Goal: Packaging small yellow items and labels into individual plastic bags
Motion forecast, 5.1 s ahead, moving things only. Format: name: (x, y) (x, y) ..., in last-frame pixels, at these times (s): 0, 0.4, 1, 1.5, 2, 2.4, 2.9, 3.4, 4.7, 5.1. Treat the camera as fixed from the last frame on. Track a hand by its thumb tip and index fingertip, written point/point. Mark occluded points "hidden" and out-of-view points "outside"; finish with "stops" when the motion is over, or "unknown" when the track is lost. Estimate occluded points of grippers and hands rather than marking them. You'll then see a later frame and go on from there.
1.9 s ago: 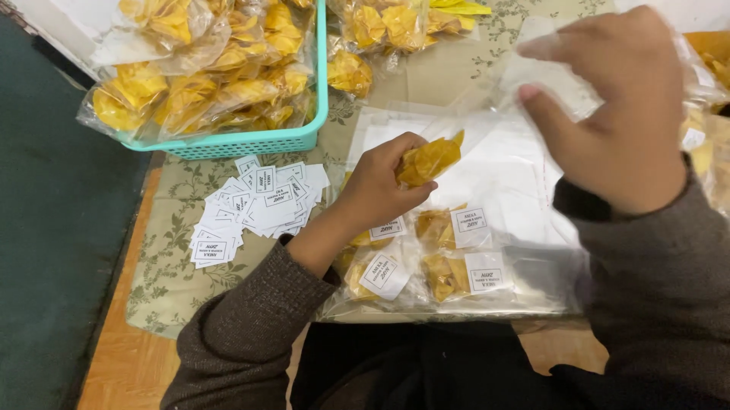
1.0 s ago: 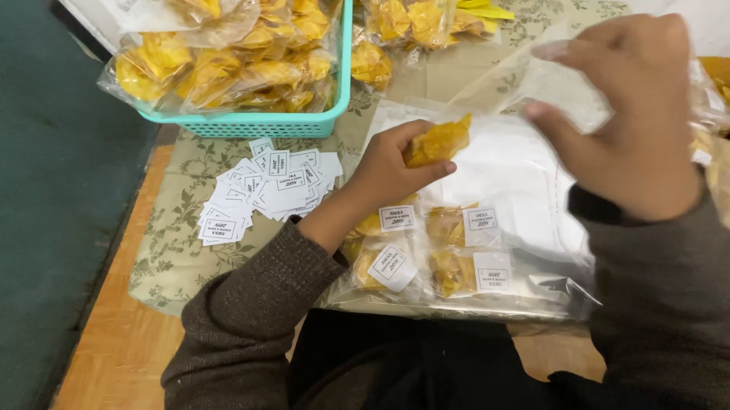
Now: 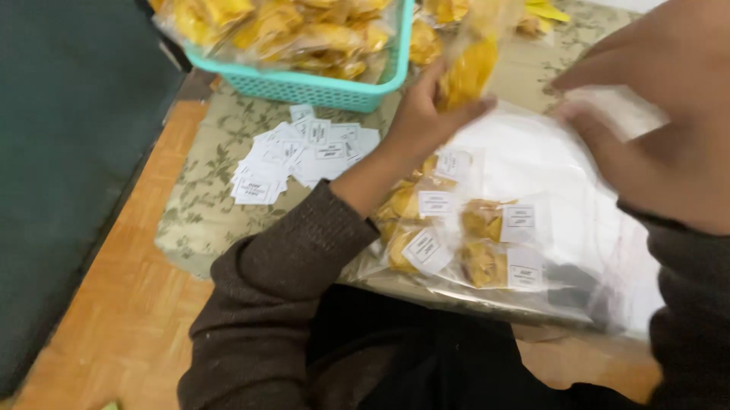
small clear bag of yellow chips: (470, 66) (359, 29) (357, 32) (439, 33) (503, 96) (506, 104) (495, 106) (531, 94) (621, 56) (624, 56)
white printed paper label: hidden hidden hidden (504, 133) (620, 70) (559, 100) (523, 107) (562, 85) (621, 68) (624, 66)
left hand: (486, 98)/(461, 52) outside outside (470, 74)/(437, 12) (497, 144)/(484, 78) (496, 147)/(488, 86) (495, 143)/(488, 82) (536, 129)/(532, 64) (615, 105)/(621, 66) (599, 104)/(611, 71)
right hand: (539, 113)/(539, 103) (367, 166)/(364, 156) (362, 146)/(372, 151) (529, 114)/(526, 106) (707, 50)/(679, 68) outside/(561, 85) (555, 126)/(546, 113) (584, 98)/(586, 97) (644, 50)/(650, 61) (645, 54)/(673, 72)

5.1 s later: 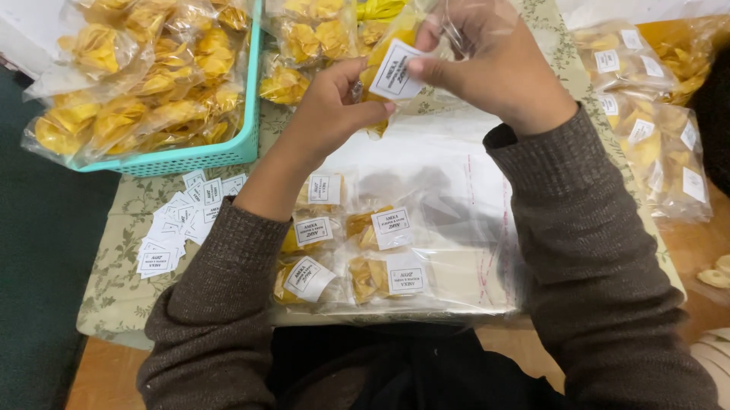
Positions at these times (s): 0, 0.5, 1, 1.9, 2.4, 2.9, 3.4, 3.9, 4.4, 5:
small clear bag of yellow chips: (394, 63) (391, 63) (388, 72) (378, 110) (375, 126) (378, 96) (484, 85) (597, 154) (471, 232) (378, 180)
white printed paper label: (398, 71) (399, 59) (385, 85) (380, 126) (377, 139) (382, 104) (520, 73) (618, 159) (490, 228) (433, 200)
large clear bag of labeled chip packets: (371, 241) (371, 241) (371, 241) (371, 241) (371, 241) (371, 241) (371, 241) (383, 251) (369, 254) (358, 254)
left hand: (394, 108)/(399, 75) (399, 107)/(397, 69) (389, 95)/(395, 72) (348, 49)/(331, 17) (335, 52)/(316, 39) (386, 112)/(379, 74) (435, 123)/(434, 127) (438, 196)/(445, 215) (470, 172)/(464, 182) (475, 175)/(471, 180)
right hand: (411, 56)/(433, 65) (417, 46)/(418, 49) (416, 43)/(431, 39) (390, 51)/(421, 65) (372, 121)/(362, 61) (389, 76)/(404, 72) (519, 64)/(536, 56) (635, 155)/(645, 166) (496, 213)/(500, 200) (444, 202)/(439, 192)

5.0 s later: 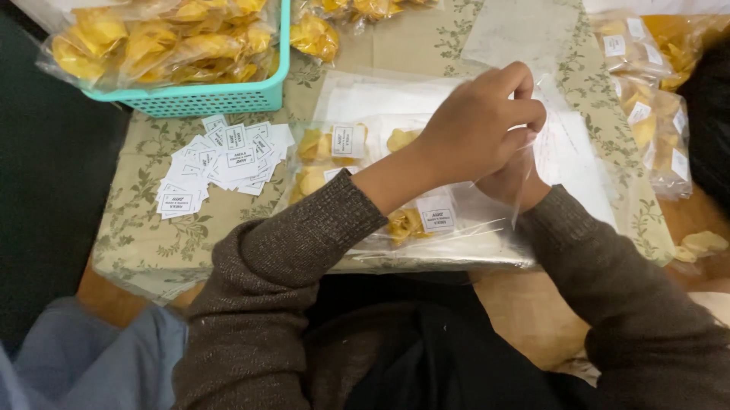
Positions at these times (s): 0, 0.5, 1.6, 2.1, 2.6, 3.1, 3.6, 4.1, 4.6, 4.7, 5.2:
small clear bag of yellow chips: (406, 141) (421, 143) (407, 149) (389, 69) (372, 144) (359, 204) (360, 196) hidden hidden hidden hidden
white printed paper label: (468, 159) (428, 141) (416, 146) (398, 69) hidden hidden hidden hidden hidden hidden hidden
large clear bag of labeled chip packets: (411, 199) (403, 193) (403, 193) (415, 136) (440, 29) (397, 177) (396, 170) (389, 154) (473, 49) (552, 20) (697, 23)
left hand: (526, 129)/(524, 133) (411, 192)/(407, 130) (453, 120)/(432, 107) (436, 28)/(399, 37) (333, 36)/(309, 41) (344, 252)/(348, 250) (341, 226)/(339, 235) (334, 190)/(335, 195) (383, 218)/(382, 189) (401, 248)/(407, 217) (409, 247)/(412, 212)
right hand: (470, 165)/(466, 156) (434, 144)/(443, 138) (553, 149)/(532, 149) (557, 160)/(547, 122) unknown

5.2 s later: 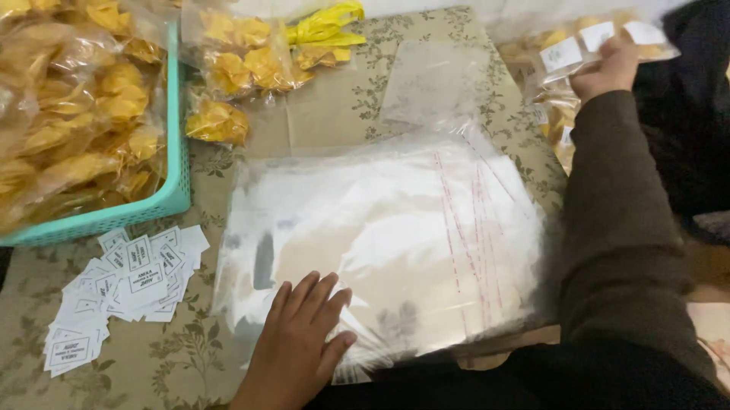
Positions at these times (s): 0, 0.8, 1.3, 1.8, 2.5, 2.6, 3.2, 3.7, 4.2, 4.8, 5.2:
large clear bag of labeled chip packets: (593, 48) (529, 58) (531, 89) stops
large empty clear plastic bag: (382, 251) (382, 251) (382, 251) (374, 250) (384, 247) (383, 246) (270, 348) (235, 353) (215, 367) (192, 382) (283, 344)
left hand: (351, 335)/(348, 293) (347, 324)/(344, 284) (349, 324)/(336, 274) (221, 292)/(208, 274) (246, 300)/(209, 282) (246, 300)/(210, 280) (322, 393)/(247, 284) (257, 342)/(219, 285) (258, 354)/(202, 302) (282, 358)/(251, 295) (278, 352)/(244, 295)
right hand: (601, 47)/(608, 58) (553, 78)/(550, 67) (482, 84)/(467, 76) (365, 258)/(361, 227) (394, 215)/(406, 200) (387, 208)/(401, 194) (314, 289)/(265, 258) (278, 351)/(278, 303) (302, 316)/(295, 282) (307, 297)/(298, 276) (363, 257)/(363, 238)

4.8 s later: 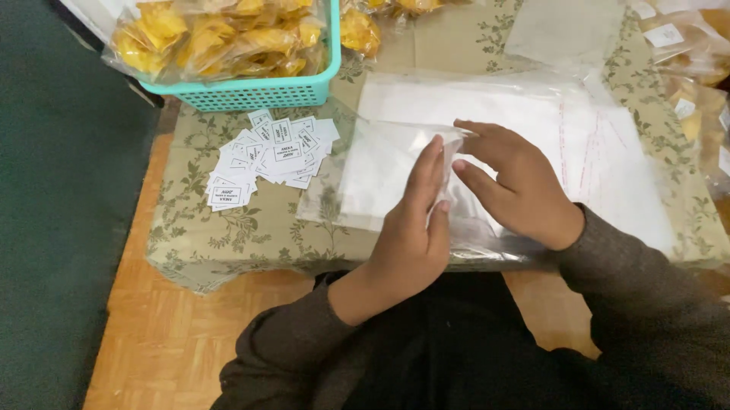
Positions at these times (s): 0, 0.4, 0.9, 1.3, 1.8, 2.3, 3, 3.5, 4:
large empty clear plastic bag: (405, 182) (465, 178) (470, 154) (473, 148) (461, 152) (420, 161) stops
small clear bag of yellow chips: hidden hidden hidden hidden hidden hidden (451, 55) (408, 265) (401, 261)
left hand: (443, 203)/(437, 140) (434, 203)/(421, 146) (344, 142)/(350, 141) (341, 158)/(339, 166) (342, 170)/(321, 152) (379, 219)/(372, 189) (349, 192)/(340, 155) (422, 286)/(435, 268) (417, 297)/(412, 269)
right hand: (463, 165)/(451, 151) (491, 160)/(501, 138) (585, 147)/(502, 126) (546, 137)/(528, 150) (559, 133)/(537, 135) (456, 0)/outside outside (437, 156)/(429, 154) (439, 157)/(435, 158)

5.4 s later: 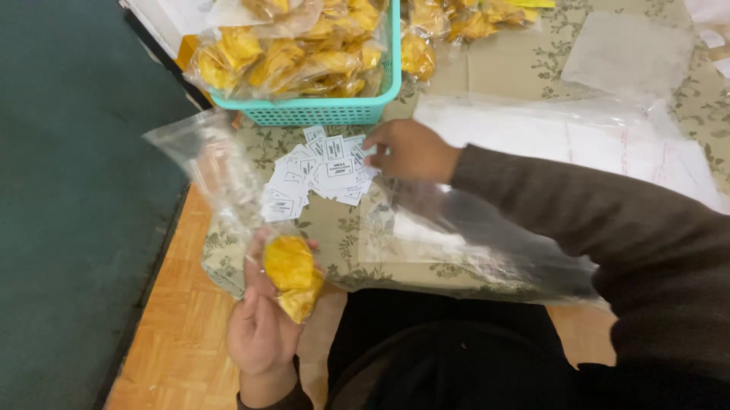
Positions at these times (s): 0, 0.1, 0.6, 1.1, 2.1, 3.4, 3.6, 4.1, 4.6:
small clear bag of yellow chips: (279, 256) (271, 254) (283, 252) (301, 250) (450, 116) (441, 147) stops
white printed paper label: (340, 169) (340, 169) (347, 168) (349, 148) (648, 30) (547, 128) (529, 103) (512, 115) (495, 119)
left hand: (253, 286)/(268, 231) (254, 285)/(252, 229) (285, 275)/(282, 228) (307, 270)/(300, 228) (457, 140)/(440, 88) (436, 165)/(423, 111) (438, 158)/(420, 111) (439, 163)/(427, 118) (456, 172)/(430, 118)
right hand: (365, 159)/(361, 154) (353, 164)/(349, 145) (347, 185)/(355, 160) (347, 154)/(360, 160) (644, 11)/(663, 16) (544, 113)/(536, 113) (543, 98)/(530, 93) (516, 139)/(497, 126) (531, 93)/(500, 109)

